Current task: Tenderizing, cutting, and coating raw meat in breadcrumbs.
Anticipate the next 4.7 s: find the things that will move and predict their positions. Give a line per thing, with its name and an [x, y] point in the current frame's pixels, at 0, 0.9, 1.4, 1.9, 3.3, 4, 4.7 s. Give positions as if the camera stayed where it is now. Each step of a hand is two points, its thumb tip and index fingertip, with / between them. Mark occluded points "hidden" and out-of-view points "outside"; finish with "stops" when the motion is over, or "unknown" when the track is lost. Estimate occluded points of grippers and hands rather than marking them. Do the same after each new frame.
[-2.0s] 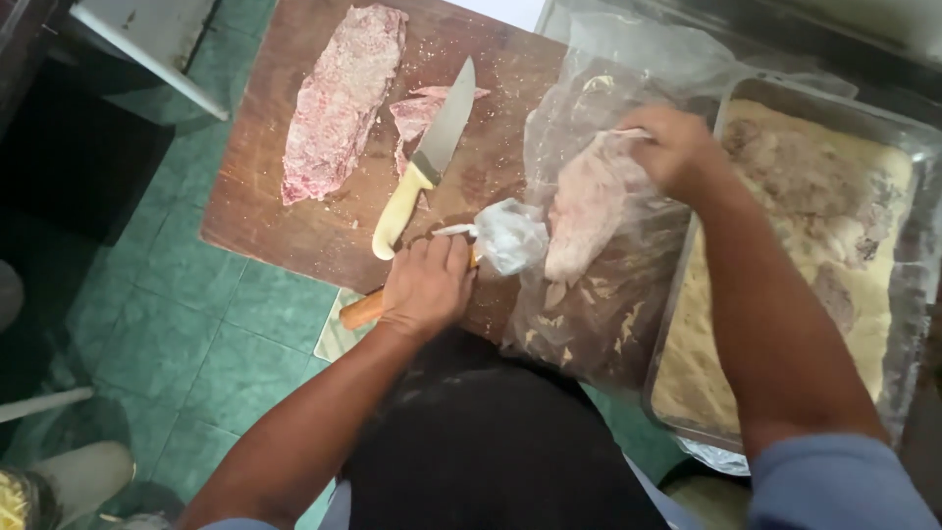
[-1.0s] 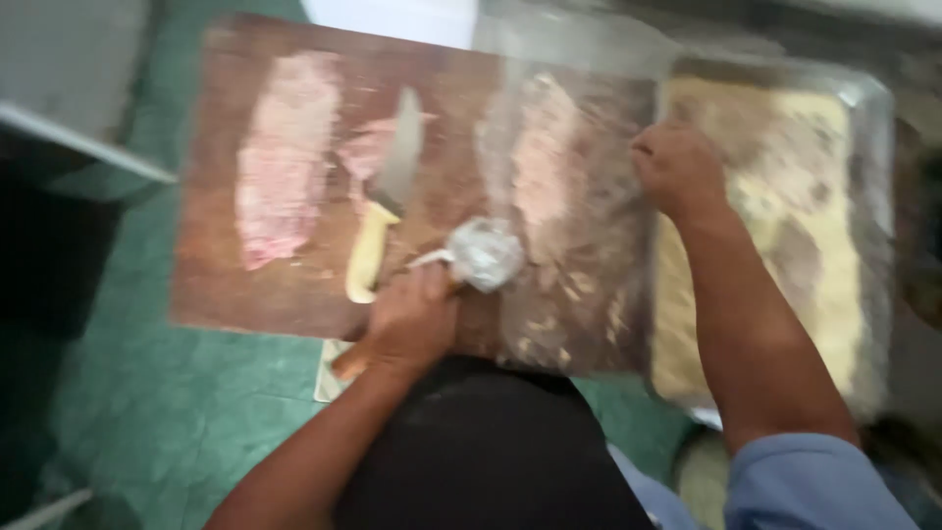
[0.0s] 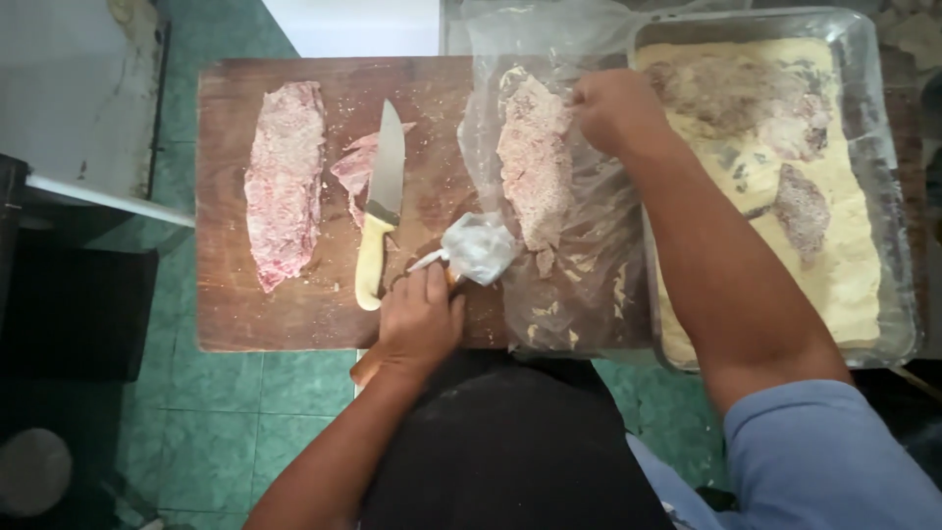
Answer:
plastic-wrapped meat mallet: [456, 268] [514, 83] [546, 59] [543, 149] [553, 237] [521, 167] [523, 108]
left hand: [457, 295]/[435, 262] [528, 119]/[505, 112] [555, 96]/[536, 87] [551, 186]/[528, 176] [542, 284]/[519, 262] [523, 201]/[500, 193] [535, 142]/[513, 134]
right hand: [588, 111]/[574, 101] [518, 304]/[544, 242] [524, 306]/[551, 245] [532, 300]/[556, 245] [569, 280]/[604, 246] [535, 304]/[552, 249] [533, 308]/[553, 254]

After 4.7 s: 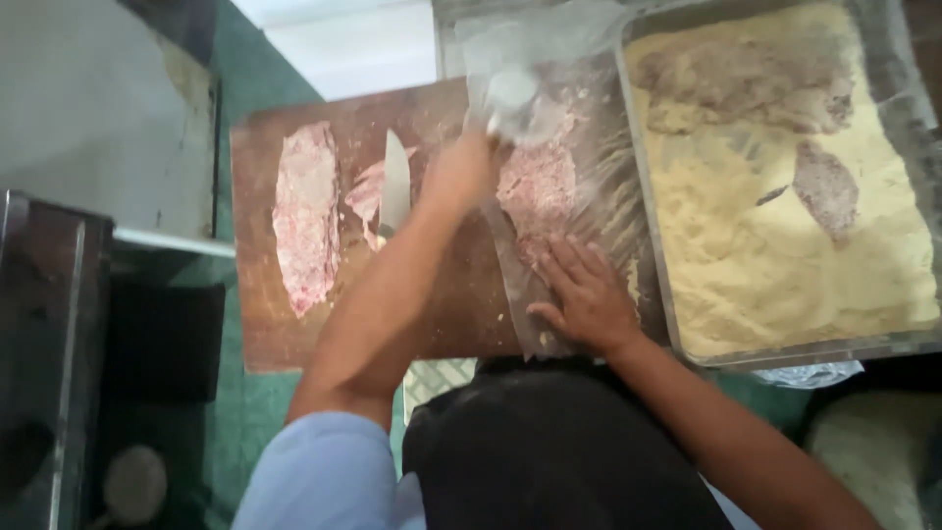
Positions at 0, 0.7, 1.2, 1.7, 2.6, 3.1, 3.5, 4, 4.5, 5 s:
plastic-wrapped meat mallet: [497, 124] [513, 192] [499, 245] [512, 251] [501, 150] [499, 87] [496, 157] [503, 228] [520, 207] [731, 203]
knife with cream handle: [393, 191] [393, 191] [393, 191] [393, 191] [393, 191] [393, 191] [393, 191] [393, 191] [393, 191] [389, 217]
left hand: [512, 154]/[493, 149] [502, 233]/[483, 229] [519, 269]/[492, 239] [506, 290]/[487, 283] [511, 189]/[490, 174] [503, 151]/[490, 142] [497, 206]/[476, 193] [509, 258]/[486, 245] [525, 257]/[513, 243] [405, 282]/[377, 263]
right hand: [527, 312]/[543, 258] [531, 311]/[545, 258] [539, 305]/[560, 255] [570, 284]/[581, 243] [552, 288]/[550, 263] [549, 289]/[552, 262] [548, 287]/[551, 261] [549, 283]/[556, 252] [530, 303]/[542, 240] [762, 256]/[783, 224]

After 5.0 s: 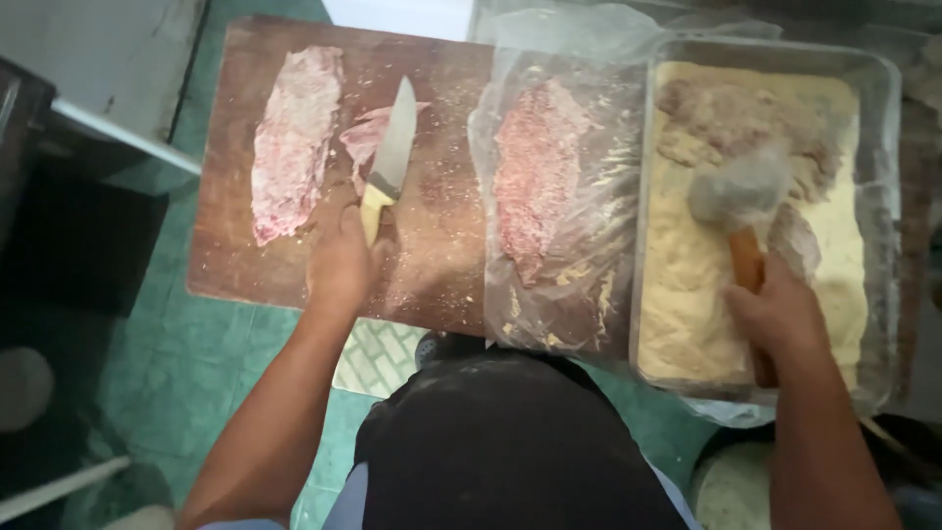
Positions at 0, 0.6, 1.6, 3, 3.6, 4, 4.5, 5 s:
plastic-wrapped meat mallet: [743, 243] [723, 245] stops
knife with cream handle: [386, 174] [343, 204] [317, 184] [391, 194] [404, 173] [345, 326] [300, 328] [265, 338]
breaded meat cutlet: [539, 174] [502, 174] [305, 52] [380, 160] [380, 160] [380, 160] [380, 160] [412, 171]
small breaded meat offcut: hidden hidden hidden hidden hidden [440, 237] [380, 224] [351, 175]
left hand: [383, 245]/[358, 219] [347, 267]/[331, 246] [335, 245]/[327, 229] [405, 261]/[404, 226] [412, 243]/[413, 190] [326, 404]/[339, 353] [301, 410]/[293, 358] [275, 430]/[260, 380]
right hand: [736, 294]/[760, 268] [546, 111]/[557, 105] outside/[466, 8] [447, 229]/[448, 188] [458, 232]/[451, 189] [453, 230]/[456, 214] [400, 219]/[388, 222] [421, 107]/[422, 104]

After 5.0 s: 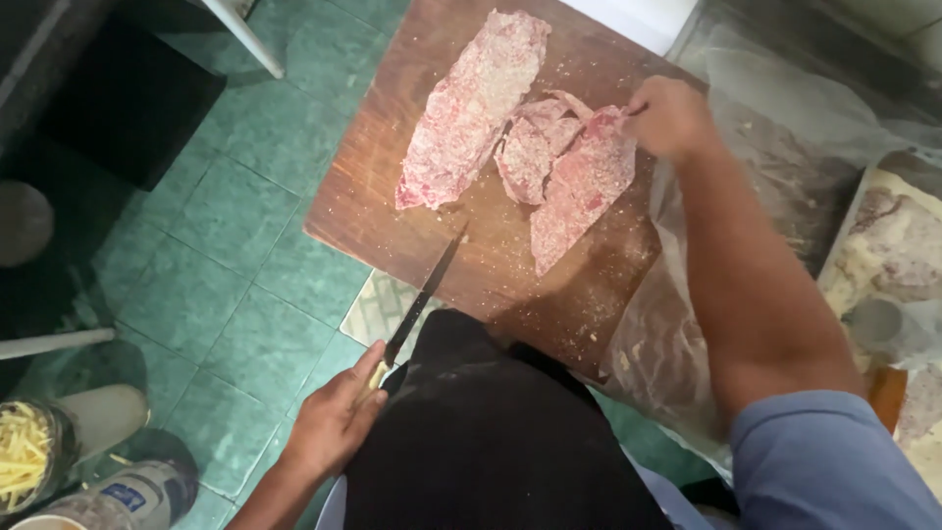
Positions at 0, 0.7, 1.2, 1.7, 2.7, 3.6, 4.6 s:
plastic-wrapped meat mallet: [888, 368] [888, 368] [888, 368] [903, 378] [907, 390] [907, 390] hidden
knife with cream handle: [414, 314] [495, 301] [610, 240] [636, 245] [623, 240] [614, 235] [586, 247]
breaded meat cutlet: [584, 184] [775, 136] [732, 219] [738, 235] [738, 228] [750, 227] [658, 20]
left hand: [379, 402]/[377, 346] [438, 362]/[450, 308] [543, 284]/[565, 245] [556, 277]/[572, 241] [549, 275]/[568, 245] [546, 273]/[565, 244] [437, 346]/[427, 306]
right hand: [633, 128]/[633, 126] [871, 89]/[880, 90] [689, 295]/[690, 288] [870, 399]/[904, 391] [672, 322]/[680, 302] [708, 302]/[693, 296] [601, 45]/[591, 48]

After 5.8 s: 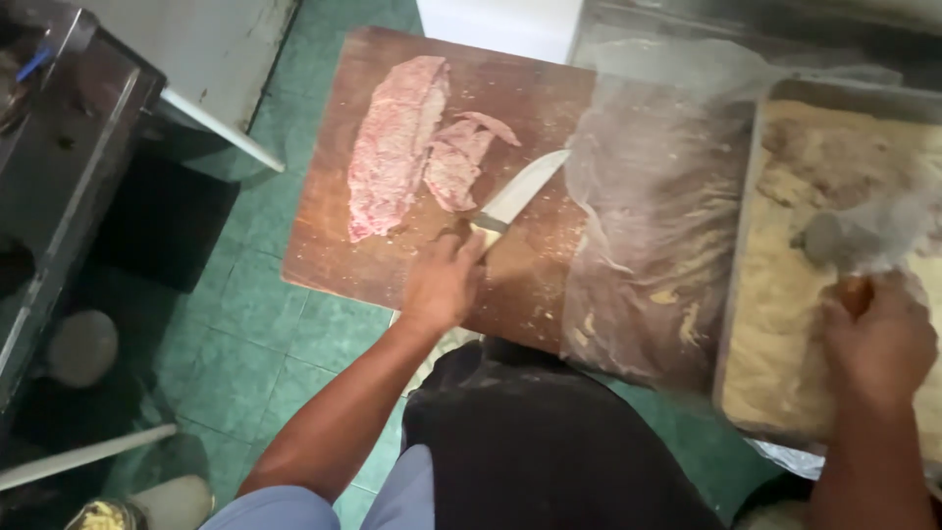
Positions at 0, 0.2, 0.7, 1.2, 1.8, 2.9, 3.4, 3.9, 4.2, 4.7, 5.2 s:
plastic-wrapped meat mallet: [854, 280] [856, 273] [636, 193] [539, 231] [556, 235] [537, 230] [625, 117] [667, 70] [688, 88] [650, 173] [651, 217]
breaded meat cutlet: [846, 169] [846, 169] [846, 169] [839, 183] [924, 168] [706, 163] [898, 174] stops
left hand: [479, 267]/[480, 234] [481, 270]/[480, 231] [623, 279]/[609, 232] [529, 281]/[501, 241] [536, 281]/[518, 242] [528, 273]/[517, 243] [614, 178]/[595, 155] [642, 122]/[617, 102] [660, 139]/[639, 123] [627, 220]/[611, 191] [603, 257]/[596, 226]
right hand: [834, 307]/[859, 292] [831, 307]/[850, 290] [757, 245]/[770, 229] [902, 202]/[925, 204] outside [624, 280]/[630, 257] [613, 291]/[631, 262] [607, 299]/[628, 270] [609, 298]/[629, 270] [615, 294]/[632, 267] [624, 293]/[637, 273]

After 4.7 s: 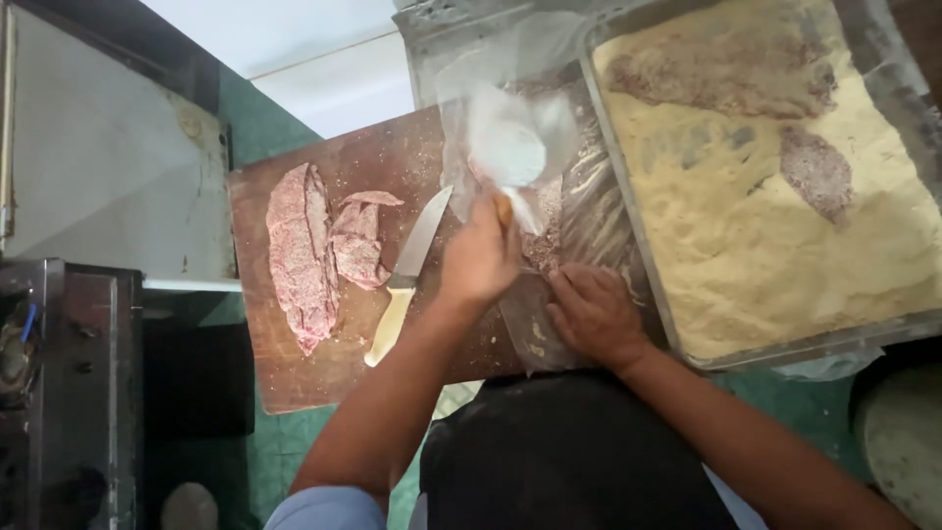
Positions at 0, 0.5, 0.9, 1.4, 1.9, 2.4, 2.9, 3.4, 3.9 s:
plastic-wrapped meat mallet: [508, 188] [536, 223] [541, 234] [495, 299] [502, 269] [531, 218] [503, 222] [455, 189] [476, 162]
left hand: [516, 235]/[496, 213] [517, 275]/[503, 248] [530, 294]/[513, 258] [529, 330]/[505, 282] [529, 303]/[498, 269] [523, 270]/[508, 254] [487, 282]/[474, 267] [477, 242]/[455, 214] [481, 185]/[474, 164]
right hand: [546, 303]/[548, 272] [553, 299]/[555, 276] [570, 287]/[580, 266] [589, 283]/[606, 248] [557, 304]/[562, 291] [541, 319]/[544, 272] [543, 313]/[552, 284] stops

